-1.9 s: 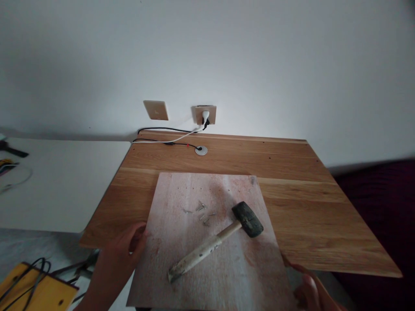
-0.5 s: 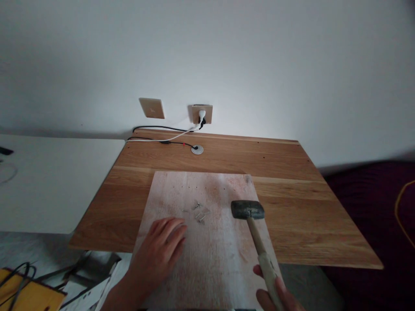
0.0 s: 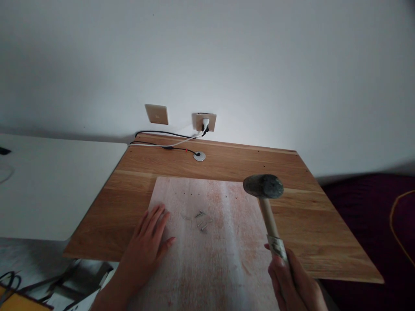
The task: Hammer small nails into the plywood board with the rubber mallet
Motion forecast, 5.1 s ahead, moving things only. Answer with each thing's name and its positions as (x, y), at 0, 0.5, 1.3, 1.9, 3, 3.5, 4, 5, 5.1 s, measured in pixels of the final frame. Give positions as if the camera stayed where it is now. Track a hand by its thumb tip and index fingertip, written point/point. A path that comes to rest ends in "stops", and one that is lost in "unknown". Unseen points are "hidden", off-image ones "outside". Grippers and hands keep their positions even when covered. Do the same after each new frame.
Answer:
rubber mallet with wooden handle: (270, 220) (251, 221) (232, 218) (214, 215) (199, 213) (260, 224) (257, 223) (250, 220) (250, 219)
left hand: (172, 237)/(170, 214) (171, 235)/(170, 214) (171, 235)/(170, 215) (171, 235)/(170, 215) (170, 236)/(169, 216) (177, 222)/(189, 218) (180, 221)/(188, 222) (206, 210)/(208, 214) (211, 209)/(212, 212)
right hand: (269, 256)/(263, 245) (255, 246)/(251, 250) (233, 245)/(229, 240) (220, 241)/(220, 237) (206, 239)/(206, 230) (259, 253)/(256, 247) unknown

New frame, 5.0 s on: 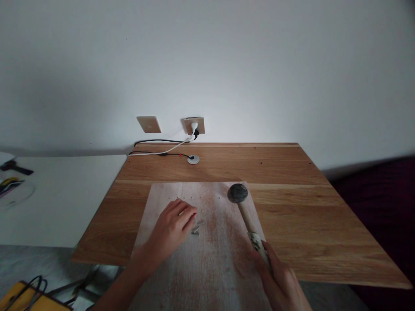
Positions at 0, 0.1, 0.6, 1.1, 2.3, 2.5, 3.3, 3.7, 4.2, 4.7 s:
rubber mallet with wooden handle: (247, 220) (247, 220) (246, 219) (247, 221) (266, 225) (264, 225) (254, 223) (255, 223) (254, 222) (251, 222)
small metal nail: hidden hidden (204, 211) (221, 199) (229, 196) stops
left hand: (193, 213)/(197, 217) (198, 212)/(200, 215) (202, 208)/(204, 212) (220, 200)/(222, 202) (227, 197)/(230, 199) (226, 198)/(230, 199) (227, 199)/(232, 190) (228, 200)/(233, 187) stops
right hand: (256, 252)/(252, 243) (256, 250)/(251, 243) (252, 246)/(245, 243) (255, 248)/(247, 243) (272, 255)/(263, 247) (270, 255)/(262, 246) (262, 257)/(256, 248) (262, 262)/(256, 248) (260, 258)/(253, 247) (258, 258)/(250, 245)

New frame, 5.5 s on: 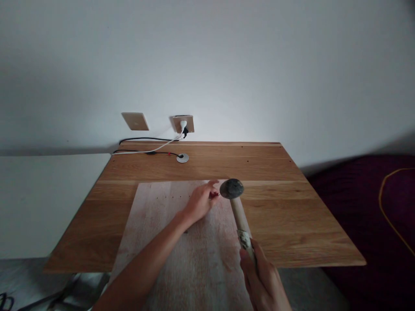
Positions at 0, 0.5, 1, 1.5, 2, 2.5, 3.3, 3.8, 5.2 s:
rubber mallet with wooden handle: (239, 217) (240, 217) (234, 218) (237, 218) (234, 219) (234, 218) (243, 222) (246, 225) (246, 226)
small metal nail: hidden hidden hidden hidden hidden hidden hidden (190, 222) (208, 192)
left hand: (216, 197)/(221, 183) (216, 197)/(221, 184) (215, 197)/(221, 184) (215, 196)/(221, 184) (214, 197)/(220, 185) (213, 197)/(221, 185) (211, 198)/(217, 184) (187, 224)/(193, 221) (207, 195)/(210, 196)
right hand: (242, 251)/(235, 243) (242, 250)/(235, 241) (239, 248)/(234, 240) (239, 247)/(233, 241) (238, 248)/(233, 240) (239, 250)/(234, 241) (246, 255)/(241, 248) (250, 255)/(244, 250) (250, 258)/(246, 249)

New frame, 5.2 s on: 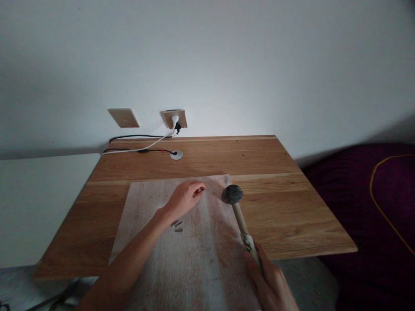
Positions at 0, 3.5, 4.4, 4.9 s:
rubber mallet with wooden handle: (241, 221) (240, 216) (229, 216) (221, 216)
left hand: (202, 192)/(205, 193) (202, 193)/(206, 185) (199, 193)/(207, 185) (201, 193)/(207, 181)

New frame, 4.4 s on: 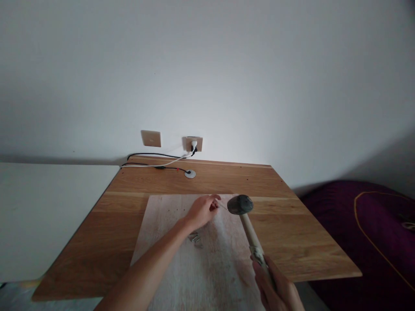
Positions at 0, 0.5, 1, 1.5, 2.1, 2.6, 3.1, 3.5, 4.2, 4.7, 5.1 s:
rubber mallet with wooden handle: (246, 231) (240, 228) (241, 230) (237, 229) (237, 231) stops

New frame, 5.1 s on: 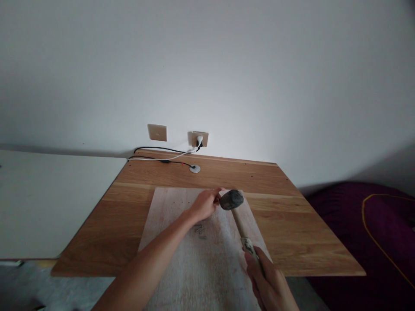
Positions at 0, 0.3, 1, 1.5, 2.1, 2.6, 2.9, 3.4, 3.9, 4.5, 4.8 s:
rubber mallet with wooden handle: (241, 226) (238, 226) (242, 225) (238, 226) (241, 225) (239, 226) (238, 226) (237, 226) (243, 228) (260, 233) (258, 232)
right hand: (244, 251)/(241, 255) (242, 249)/(239, 252) (246, 250)/(242, 252) (243, 250)/(239, 251) (245, 249)/(241, 252) (243, 249)/(240, 251) (243, 249)/(240, 252) (243, 249)/(238, 251) (248, 250)/(241, 252) (268, 257)/(260, 254) (262, 256)/(256, 247)

